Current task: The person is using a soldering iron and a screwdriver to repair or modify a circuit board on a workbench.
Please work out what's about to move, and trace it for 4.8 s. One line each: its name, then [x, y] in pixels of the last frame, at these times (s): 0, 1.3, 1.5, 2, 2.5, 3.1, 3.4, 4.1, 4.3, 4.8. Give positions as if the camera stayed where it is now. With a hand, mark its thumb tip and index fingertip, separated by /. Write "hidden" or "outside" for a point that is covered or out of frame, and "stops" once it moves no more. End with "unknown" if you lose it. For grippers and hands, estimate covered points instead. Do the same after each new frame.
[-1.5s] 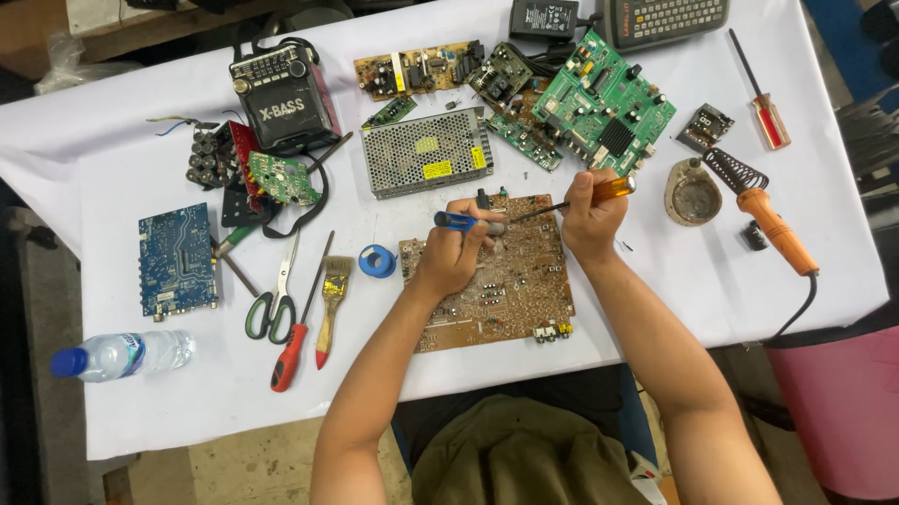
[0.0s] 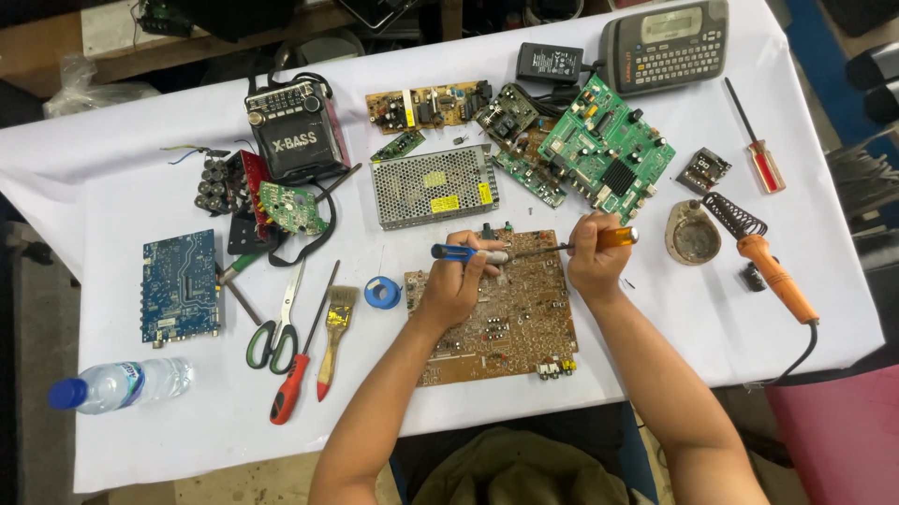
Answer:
left hand: [485, 252]/[483, 251] [475, 256]/[481, 240] [482, 264]/[484, 247] [485, 264]/[482, 238] [489, 263]/[489, 235] stops
right hand: [593, 221]/[580, 237] [571, 240]/[569, 253] [575, 238]/[571, 250] [578, 237]/[573, 248] stops

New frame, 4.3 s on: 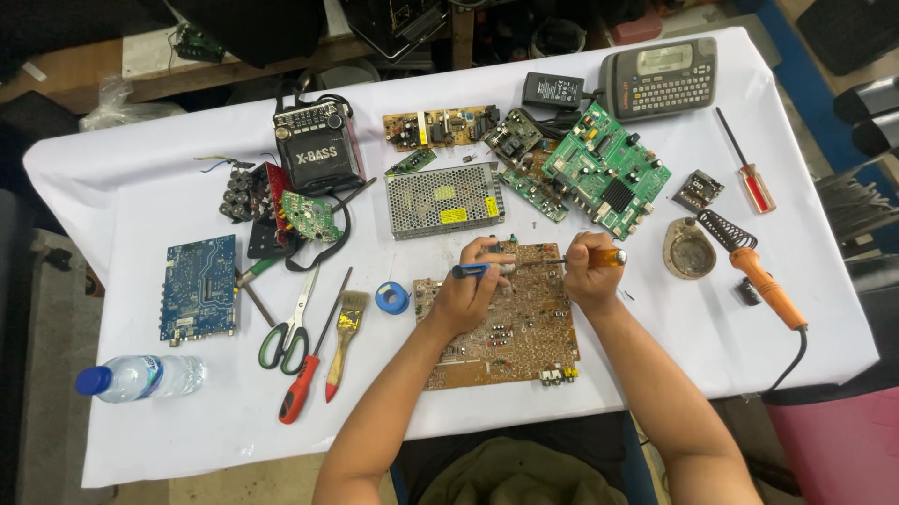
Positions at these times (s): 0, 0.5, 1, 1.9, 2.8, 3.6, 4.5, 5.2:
right hand: [581, 242]/[576, 253] [581, 242]/[576, 253] [580, 243]/[574, 255] [580, 242]/[575, 254] [580, 243]/[574, 254] [576, 246]/[571, 257] [560, 250]/[561, 261] [565, 247]/[563, 260]

